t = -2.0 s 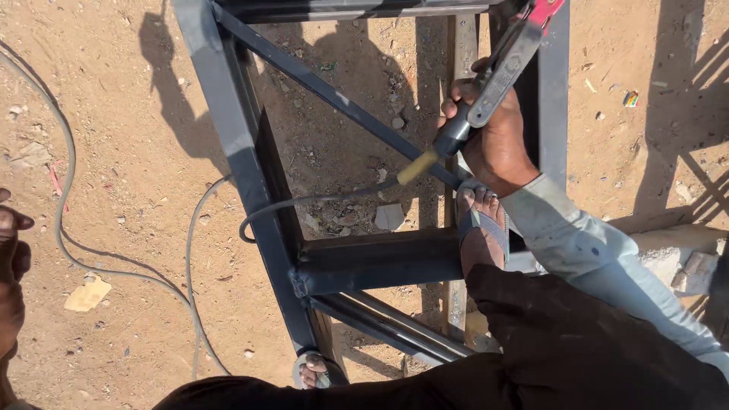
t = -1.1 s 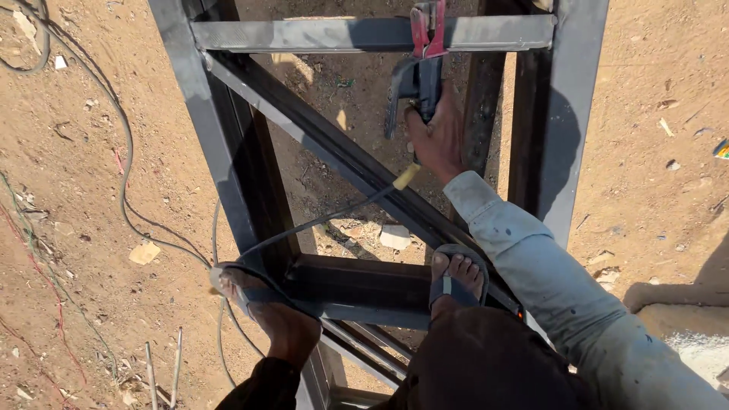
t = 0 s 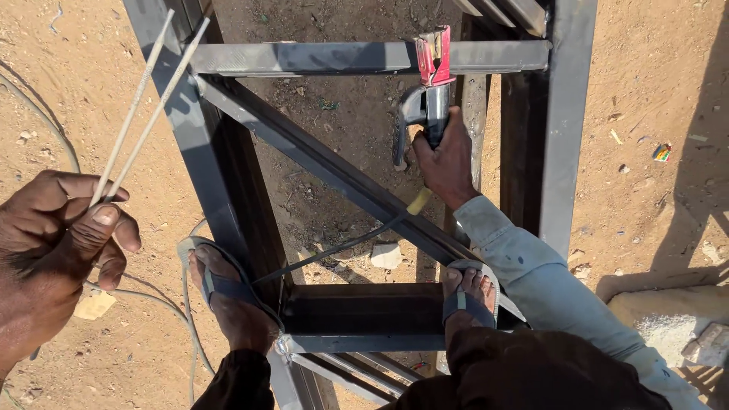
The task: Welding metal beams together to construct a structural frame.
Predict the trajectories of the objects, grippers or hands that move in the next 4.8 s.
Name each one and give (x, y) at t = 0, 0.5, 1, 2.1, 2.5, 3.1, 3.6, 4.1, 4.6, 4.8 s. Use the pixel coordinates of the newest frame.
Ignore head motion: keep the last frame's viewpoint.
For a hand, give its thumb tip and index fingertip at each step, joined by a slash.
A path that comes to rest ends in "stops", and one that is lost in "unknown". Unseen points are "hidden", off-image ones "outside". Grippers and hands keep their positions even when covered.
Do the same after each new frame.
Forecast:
red and black electrode holder: (434, 95) (443, 91) (445, 107) (342, 66) (309, 124) (300, 123) (295, 121) (302, 113) (293, 117) (293, 120)
bunch of welding rods: (112, 177) (98, 160) (89, 178) outside outside (65, 219) (64, 212) (98, 224) (116, 231) (122, 231)
left hand: (115, 205)/(123, 199) (104, 191)/(114, 185) (90, 199)/(96, 190) outside (17, 227)/(22, 230) (73, 243)/(75, 238) (71, 237)/(74, 233) (103, 245)/(105, 241) (119, 252)/(124, 248) (122, 252)/(127, 250)
right hand: (421, 135)/(438, 120) (423, 140)/(438, 122) (431, 140)/(448, 125) (317, 34)/(326, 37) (304, 166)/(310, 152) (302, 149)/(313, 147) (300, 144)/(312, 142) (306, 135)/(311, 143) (295, 140)/(311, 145) (294, 140)/(309, 144)

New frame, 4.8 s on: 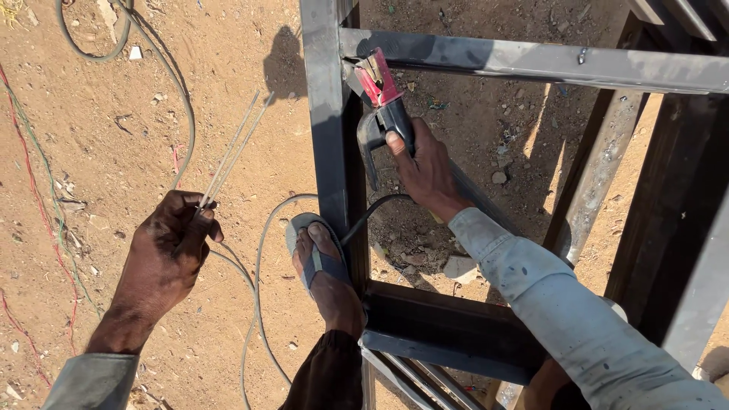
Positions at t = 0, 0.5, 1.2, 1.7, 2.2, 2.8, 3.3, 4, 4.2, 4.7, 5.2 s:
red and black electrode holder: (388, 112) (401, 102) (393, 100) (391, 98) (388, 99) (389, 99) (385, 97) (387, 96) (384, 97) (382, 96) (391, 104)
right hand: (387, 134)/(396, 139) (399, 125)/(401, 135) (393, 124)/(399, 130) (393, 123)/(398, 131) (390, 123)/(394, 128) (390, 122)/(396, 131) (388, 122)/(398, 130) (395, 117)/(401, 132) (394, 116)/(400, 132) (395, 117)/(400, 136) (405, 123)/(397, 141)

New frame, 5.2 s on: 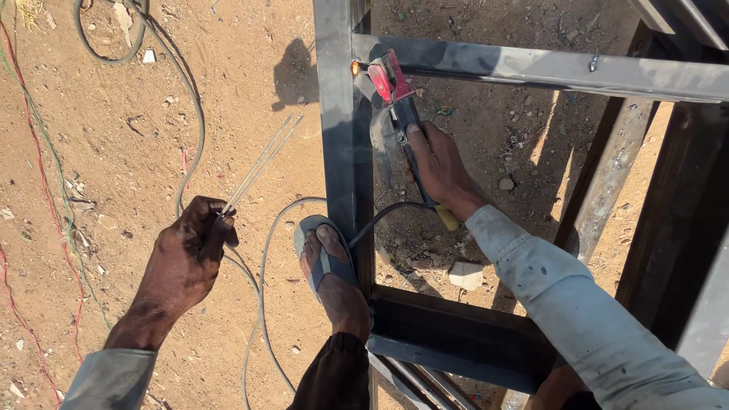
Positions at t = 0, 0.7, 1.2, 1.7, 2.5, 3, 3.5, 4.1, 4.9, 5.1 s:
red and black electrode holder: (400, 108) (394, 104) (422, 109) (390, 118) (390, 117) (387, 114) (387, 116) (409, 121) (390, 124) (386, 123)
right hand: (414, 126)/(405, 144) (404, 123)/(404, 144) (425, 128)/(406, 145) (403, 137)/(387, 148) (403, 132)/(390, 142) (398, 131)/(385, 140) (397, 132)/(386, 141) (421, 144)/(398, 143) (404, 139)/(387, 163) (402, 139)/(387, 160)

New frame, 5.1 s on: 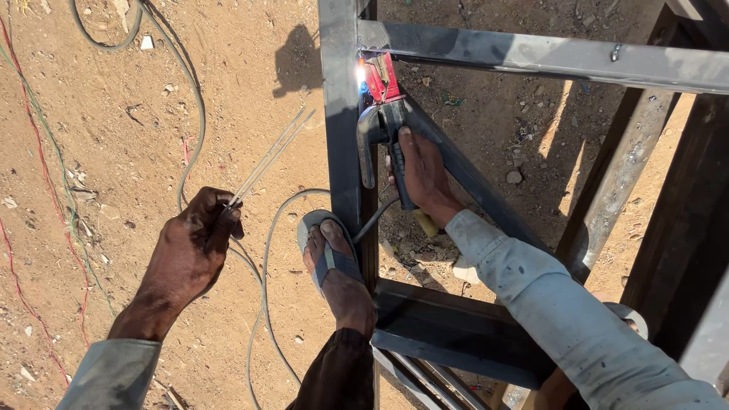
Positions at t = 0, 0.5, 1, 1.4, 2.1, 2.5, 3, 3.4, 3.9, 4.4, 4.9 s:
red and black electrode holder: (390, 112) (388, 111) (386, 110) (406, 115) (510, 123) (582, 161) (544, 173) (519, 202) (542, 185) (532, 186) (504, 165)
bunch of welding rods: (238, 195) (239, 195) (240, 190) (242, 187) (273, 192) (388, 238) (445, 206) (422, 236) (447, 233) (423, 239) (409, 189)
left hand: (237, 214)/(234, 212) (238, 213)/(235, 210) (238, 210)/(236, 207) (238, 205)/(238, 202) (276, 217)/(280, 209) (374, 250)/(376, 252) (437, 224)/(436, 243) (418, 249)/(427, 257) (445, 248)/(443, 262) (416, 247)/(422, 253) (410, 222)/(425, 218)
right hand: (405, 128)/(390, 150) (403, 127)/(388, 151) (402, 129)/(390, 150) (417, 127)/(400, 158) (531, 164)/(505, 167) (558, 232)/(556, 168) (509, 242)/(557, 168) (508, 272)/(527, 208) (510, 245)/(548, 186) (520, 248)/(544, 189) (514, 230)/(536, 164)

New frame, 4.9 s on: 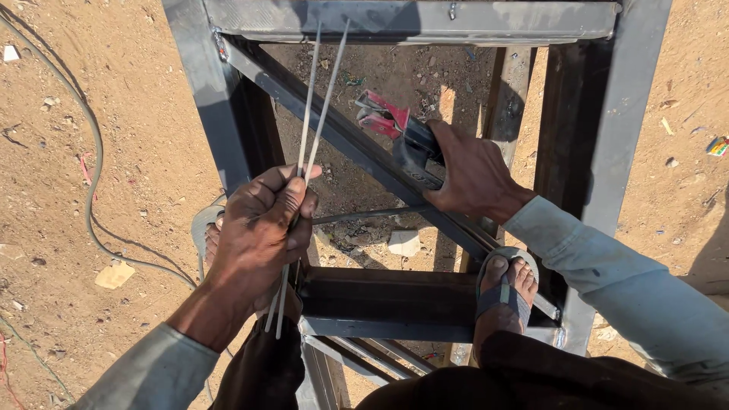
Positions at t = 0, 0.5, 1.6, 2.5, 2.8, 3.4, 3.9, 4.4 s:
red and black electrode holder: (410, 134) (564, 79) (457, 145) (454, 168) (457, 157) (448, 153) (442, 153) (434, 156)
bunch of welding rods: (305, 166) (313, 176) (303, 182) (284, 192) (280, 194) (279, 194) (275, 190) (276, 186)
left hand: (311, 197)/(329, 192) (311, 201)/(323, 213) (297, 205)/(297, 195) (275, 210)/(281, 205) (274, 215)/(276, 206) (273, 215)/(274, 203) (267, 211)/(265, 195) (268, 204)/(267, 188)
right hand: (431, 193)/(438, 128) (494, 157)/(500, 105) (471, 201)/(442, 179) (456, 235)/(435, 205) (457, 217)/(443, 184) (454, 214)/(441, 188) (450, 210)/(440, 174) (441, 211)/(440, 181)

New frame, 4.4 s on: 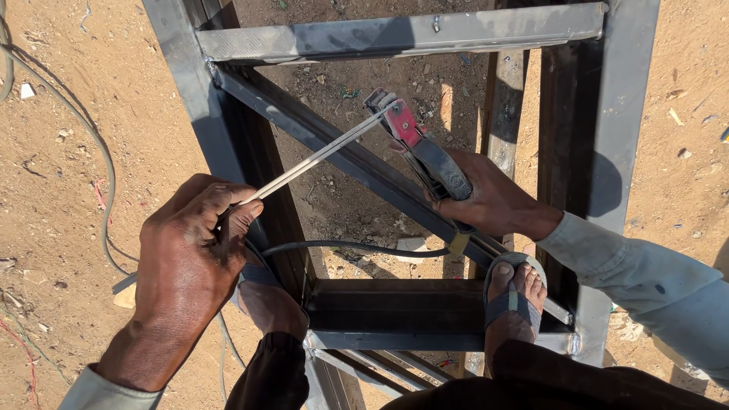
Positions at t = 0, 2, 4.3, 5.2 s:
red and black electrode holder: (424, 154) outside (513, 246) (510, 240)
bunch of welding rods: (262, 194) outside hidden (100, 21)
single welding rod: hidden outside (512, 112) (519, 112)
left hand: (255, 212)/(253, 196) (645, 21)/outside (138, 84)/(134, 76) (133, 85)/(131, 87)
right hand: (433, 208)/(432, 178) (711, 289)/(716, 208) (496, 270)/(528, 236) (498, 268)/(528, 236)

